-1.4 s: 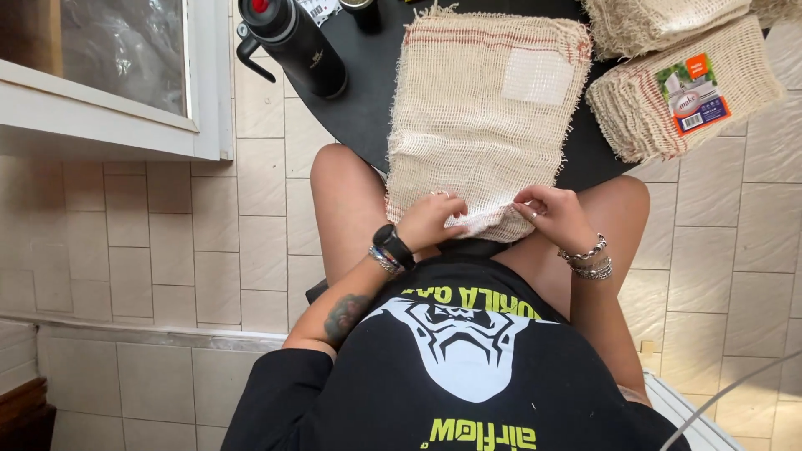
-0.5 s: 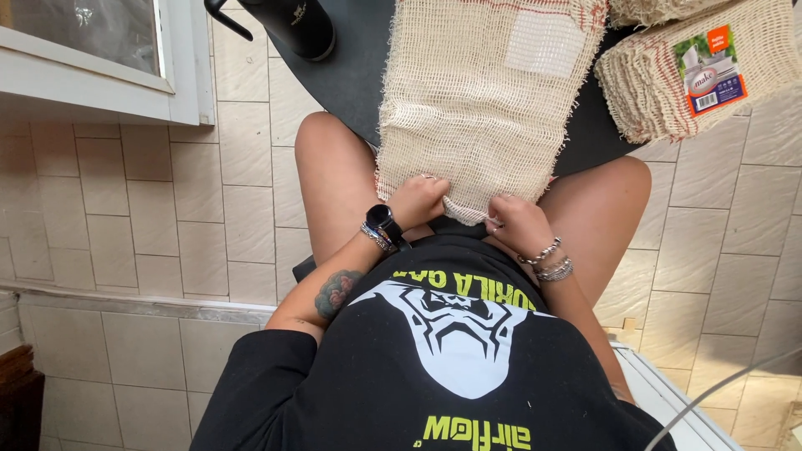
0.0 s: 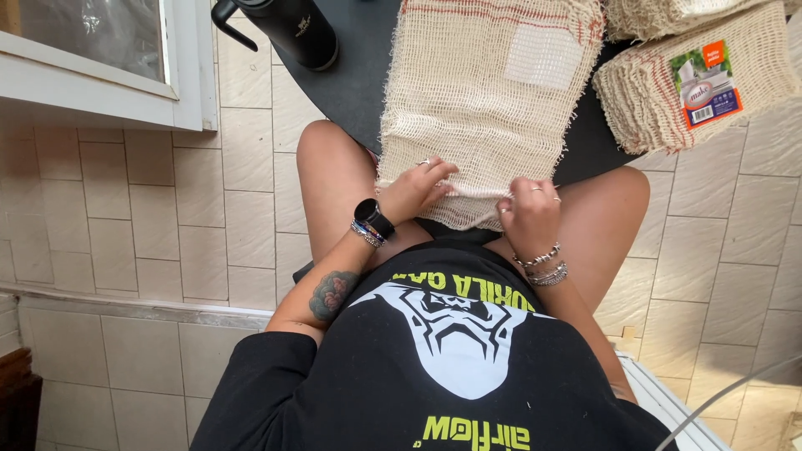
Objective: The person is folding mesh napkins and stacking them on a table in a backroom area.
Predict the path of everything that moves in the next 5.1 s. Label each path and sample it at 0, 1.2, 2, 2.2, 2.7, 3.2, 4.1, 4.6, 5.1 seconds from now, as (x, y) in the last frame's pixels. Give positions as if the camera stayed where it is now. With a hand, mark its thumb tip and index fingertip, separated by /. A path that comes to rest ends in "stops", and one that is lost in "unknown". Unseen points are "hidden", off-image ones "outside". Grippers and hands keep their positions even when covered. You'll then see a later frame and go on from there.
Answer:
cream mesh napkin with label: (484, 100) (461, 158) (469, 140) (470, 142) (472, 138) (471, 136) (496, 227) (519, 140) (487, 131)
left hand: (436, 186)/(455, 173) (383, 133)/(385, 126) (454, 94)/(459, 86) (483, 98)/(478, 91) (450, 90)/(432, 81) (425, 114)/(406, 98) (496, 213)/(500, 191) (443, 157)/(457, 162) (451, 171)/(450, 110)
right hand: (506, 200)/(512, 193) (549, 167)/(546, 173) (544, 114)/(552, 101) (535, 118)/(548, 110) (543, 121)/(551, 114) (532, 123)/(536, 131) (486, 229)/(503, 197) (506, 217)/(514, 198) (516, 149)/(531, 147)

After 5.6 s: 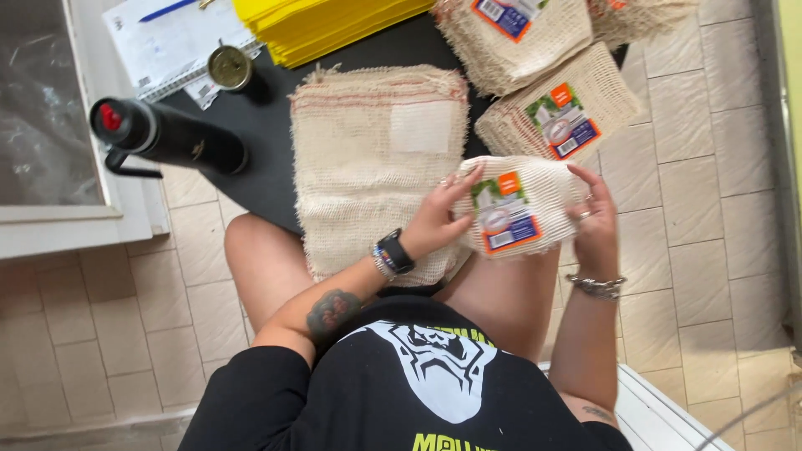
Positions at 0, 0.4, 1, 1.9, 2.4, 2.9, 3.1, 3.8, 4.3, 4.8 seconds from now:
cream mesh napkin with label: (523, 204) (566, 114) stops
cream mesh napkin with label: (380, 175) (380, 175) (380, 178) (359, 206) (303, 281) (368, 237) (373, 215) (365, 223) (341, 283) (351, 322)
left hand: (473, 218)/(480, 174) (524, 156)/(511, 117) (334, 278)/(319, 266) (346, 277)/(344, 269) (266, 326)/(263, 317) (302, 208)/(301, 201) (311, 173)/(309, 165) (313, 195)/(296, 186) (353, 265)/(344, 244) (370, 316)/(373, 301)
right hand: (566, 209)/(576, 166) (616, 113)/(624, 71) (432, 267)/(440, 261) (427, 278)/(430, 259) (462, 311)/(465, 304) (449, 198)/(447, 198) (450, 167)/(451, 162) (439, 178)/(443, 169) (385, 259)/(401, 248) (402, 288)/(410, 277)

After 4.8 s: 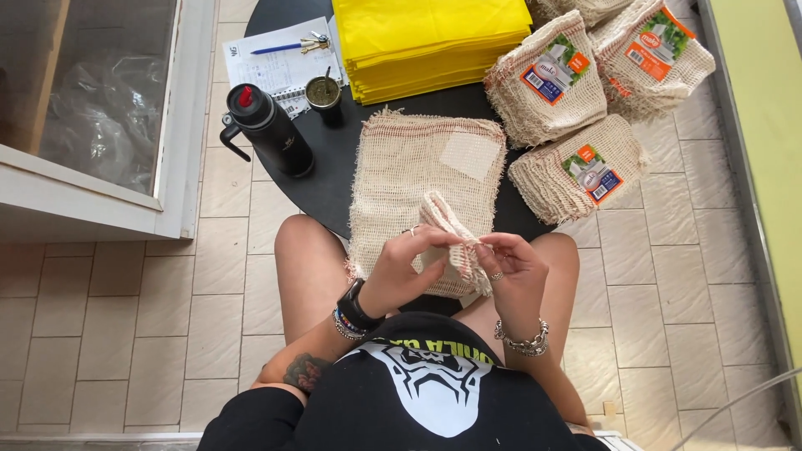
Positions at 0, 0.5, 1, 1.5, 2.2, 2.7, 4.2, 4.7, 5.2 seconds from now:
cream mesh napkin with label: (454, 241) (459, 266) (456, 260) (444, 255) (412, 229) (417, 240) (583, 159) (586, 165) (586, 165)
left hand: (450, 262)/(460, 242) (455, 259)/(454, 253) (443, 267)/(431, 254) (420, 246)/(422, 227) (383, 244)/(367, 229) (380, 226)/(369, 224) (543, 184)/(530, 163) unknown
right hand: (475, 247)/(482, 240) (465, 254)/(462, 248) (461, 269)/(468, 256) (486, 254)/(487, 241) (460, 226)/(469, 213) (461, 251)/(464, 225) (611, 181)/(633, 152) (528, 260)/(558, 241) (495, 262)/(499, 249)

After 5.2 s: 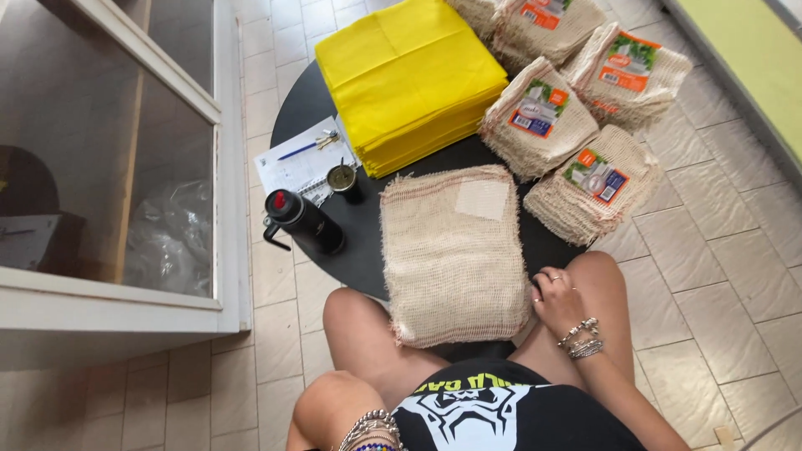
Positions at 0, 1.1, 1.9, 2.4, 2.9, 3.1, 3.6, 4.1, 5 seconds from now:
cream mesh napkin with label: (454, 257) (456, 249) (451, 233) stops
metal mate cup with straw: (343, 182) (343, 182) (346, 177) (347, 172) (359, 237) (369, 305) (377, 388) (374, 387) (376, 360)
left hand: outside/(369, 428) (420, 335)/(413, 331) (369, 185)/(325, 186) (367, 176)/(331, 175) (394, 260)/(347, 228) (414, 342)/(364, 284) (410, 444)/(383, 352) (391, 449)/(399, 359) (397, 433)/(396, 327)
right hand: (535, 293)/(536, 280) (518, 305)/(526, 304) (509, 303)/(503, 300) (523, 310)/(505, 304) (520, 307)/(509, 300) (516, 304)/(514, 300) (508, 300)/(510, 295) (513, 298)/(516, 294) (519, 299)/(524, 295)

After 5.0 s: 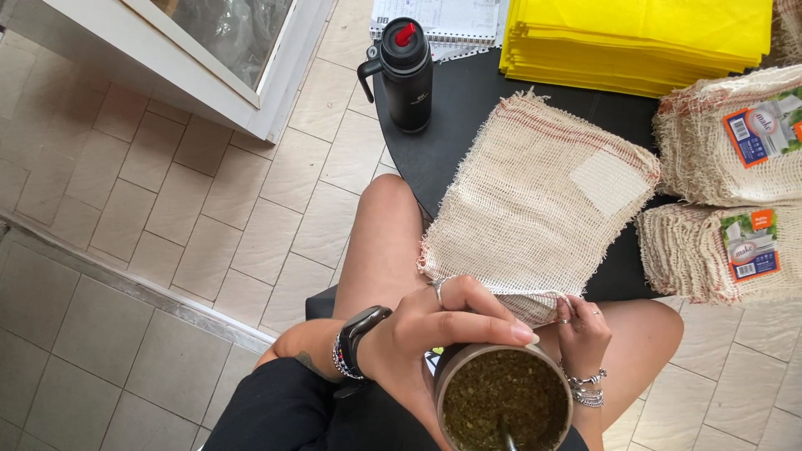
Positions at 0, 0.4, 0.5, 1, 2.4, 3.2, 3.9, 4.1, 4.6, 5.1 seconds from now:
cream mesh napkin with label: (539, 200) (539, 201) (539, 200) (541, 195) (554, 178) (558, 178) (564, 165) (559, 168) (562, 169) (499, 289)
metal mate cup with straw: (504, 398) (502, 392) (505, 395) (510, 412) (454, 63) (452, 69) stops
left hand: outside/(515, 334) outside/(513, 323) outside/(518, 328) outside/(530, 365) (472, 71)/(437, 44) (507, 149)/(495, 135) (500, 157)/(504, 122) (485, 191)/(496, 160) (476, 180)/(482, 168) (480, 192)/(495, 177)
right hand: (561, 302)/(567, 300) (559, 301)/(566, 298) (558, 298)/(564, 295) (573, 216)/(570, 214) (618, 189)/(631, 172) (612, 203)/(615, 170) (621, 198)/(647, 169) (587, 244)/(598, 224) (621, 235)/(624, 232) (577, 325)/(574, 322)

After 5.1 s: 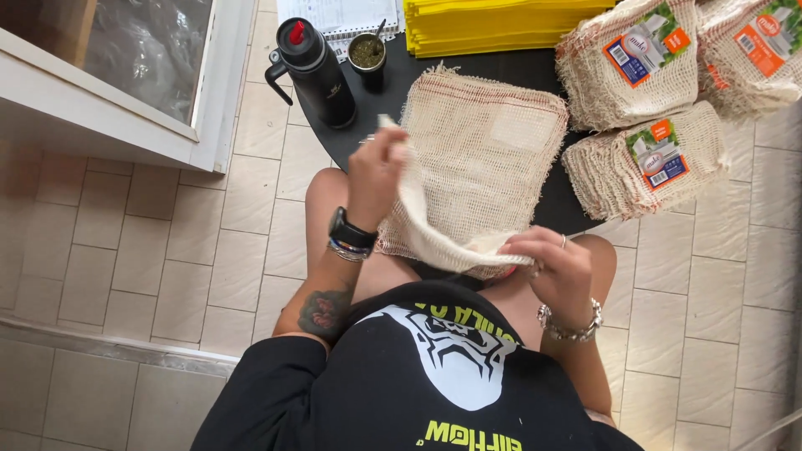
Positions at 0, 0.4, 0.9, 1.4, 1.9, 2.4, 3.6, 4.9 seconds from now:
cream mesh napkin with label: (439, 238) (503, 190) (505, 226) (510, 230) (494, 235) (571, 240) (660, 154) (660, 154)
cream mesh napkin with label: (476, 163) (476, 163) (476, 163) (476, 163) (476, 163) (476, 163) (478, 163) (477, 142)
left hand: (401, 155)/(411, 139) (478, 211)/(509, 198) (477, 232)/(507, 211) (471, 216)/(461, 211) (488, 247)/(500, 197) (517, 234)/(524, 220) (399, 240)/(398, 233) (438, 193)/(432, 186)
right hand: (509, 250)/(505, 248) (509, 215)/(516, 210) (507, 209)/(520, 203) (553, 221)/(567, 218) (517, 252)/(506, 256) (613, 270)/(626, 220) (512, 260)/(512, 252) (451, 239)/(460, 214)

